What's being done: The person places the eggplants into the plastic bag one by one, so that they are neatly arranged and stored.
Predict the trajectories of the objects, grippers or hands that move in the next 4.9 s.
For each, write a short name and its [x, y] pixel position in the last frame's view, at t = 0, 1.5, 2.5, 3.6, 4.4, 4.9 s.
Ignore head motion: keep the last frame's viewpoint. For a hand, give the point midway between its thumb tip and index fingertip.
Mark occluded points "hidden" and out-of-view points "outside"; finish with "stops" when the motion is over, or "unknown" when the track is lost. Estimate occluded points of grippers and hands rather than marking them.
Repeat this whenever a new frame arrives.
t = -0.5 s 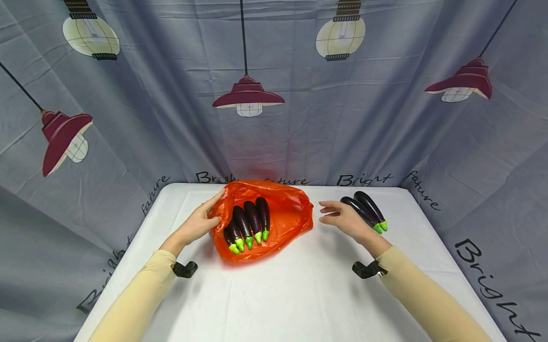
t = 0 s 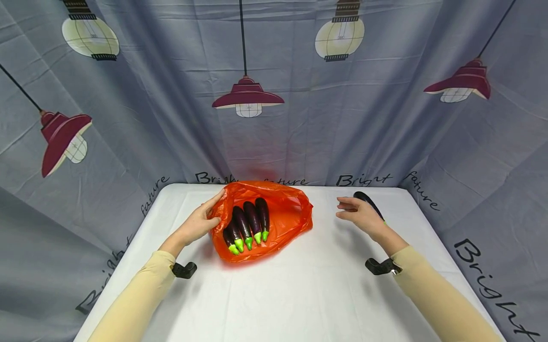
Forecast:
right hand: [342, 207] [385, 204] [391, 207] [385, 206] stops

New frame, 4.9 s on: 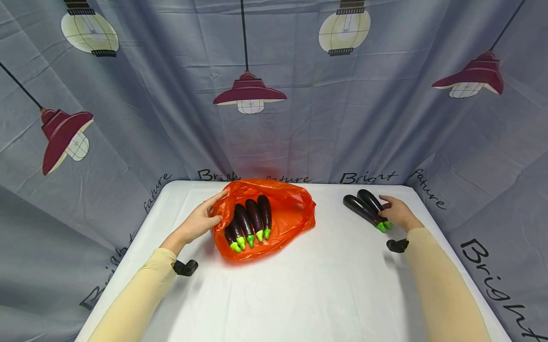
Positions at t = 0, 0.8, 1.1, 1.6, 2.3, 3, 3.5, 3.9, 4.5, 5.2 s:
purple eggplant: [373, 204] [373, 194] [364, 192] [346, 195] [327, 201] [308, 212] [294, 217] [286, 216] [279, 212] [277, 210]
right hand: [387, 205] [385, 195] [376, 194] [359, 197] [340, 204] [320, 215] [305, 218] [297, 218] [287, 212] [285, 210]

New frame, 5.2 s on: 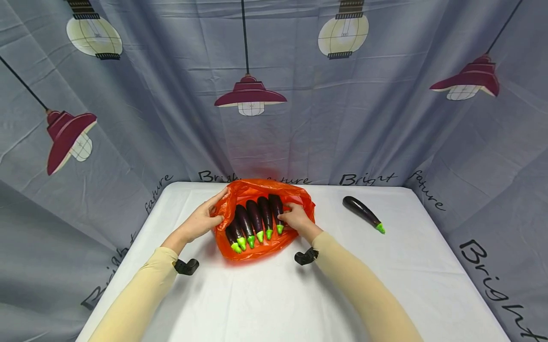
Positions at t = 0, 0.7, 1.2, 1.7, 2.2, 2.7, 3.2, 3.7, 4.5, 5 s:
right hand: [285, 211] [283, 211] [283, 211] [284, 211] [288, 211] [295, 209] [307, 203] [326, 198] [355, 196] [366, 200]

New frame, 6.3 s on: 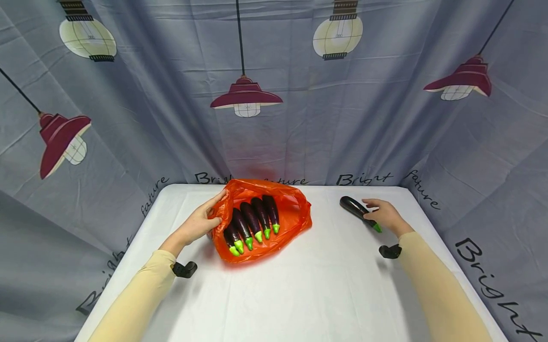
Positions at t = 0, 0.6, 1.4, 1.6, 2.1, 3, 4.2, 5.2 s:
purple eggplant: [359, 211] [359, 210] [359, 210] [359, 209] [359, 210] [359, 208] [344, 200] [323, 208]
right hand: [370, 208] [369, 211] [369, 212] [369, 211] [369, 211] [368, 208] [354, 201] [333, 210]

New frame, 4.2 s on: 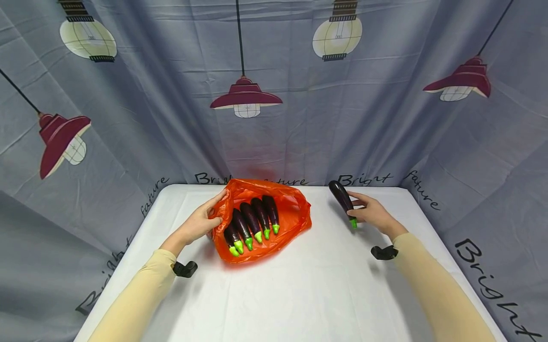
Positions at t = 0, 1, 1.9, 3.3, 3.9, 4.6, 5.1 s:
purple eggplant: [343, 200] [322, 208] [304, 216] [281, 215] [283, 211] stops
right hand: [353, 202] [333, 210] [314, 219] [289, 216] [290, 211] stops

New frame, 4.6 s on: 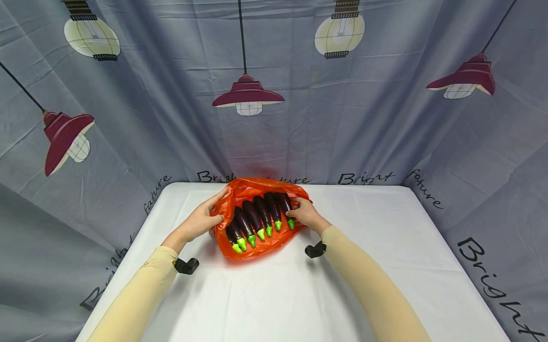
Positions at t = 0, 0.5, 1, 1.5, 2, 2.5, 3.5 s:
right hand: [294, 206] [293, 206] [293, 208] [293, 211] [297, 210] [303, 210] [318, 209]

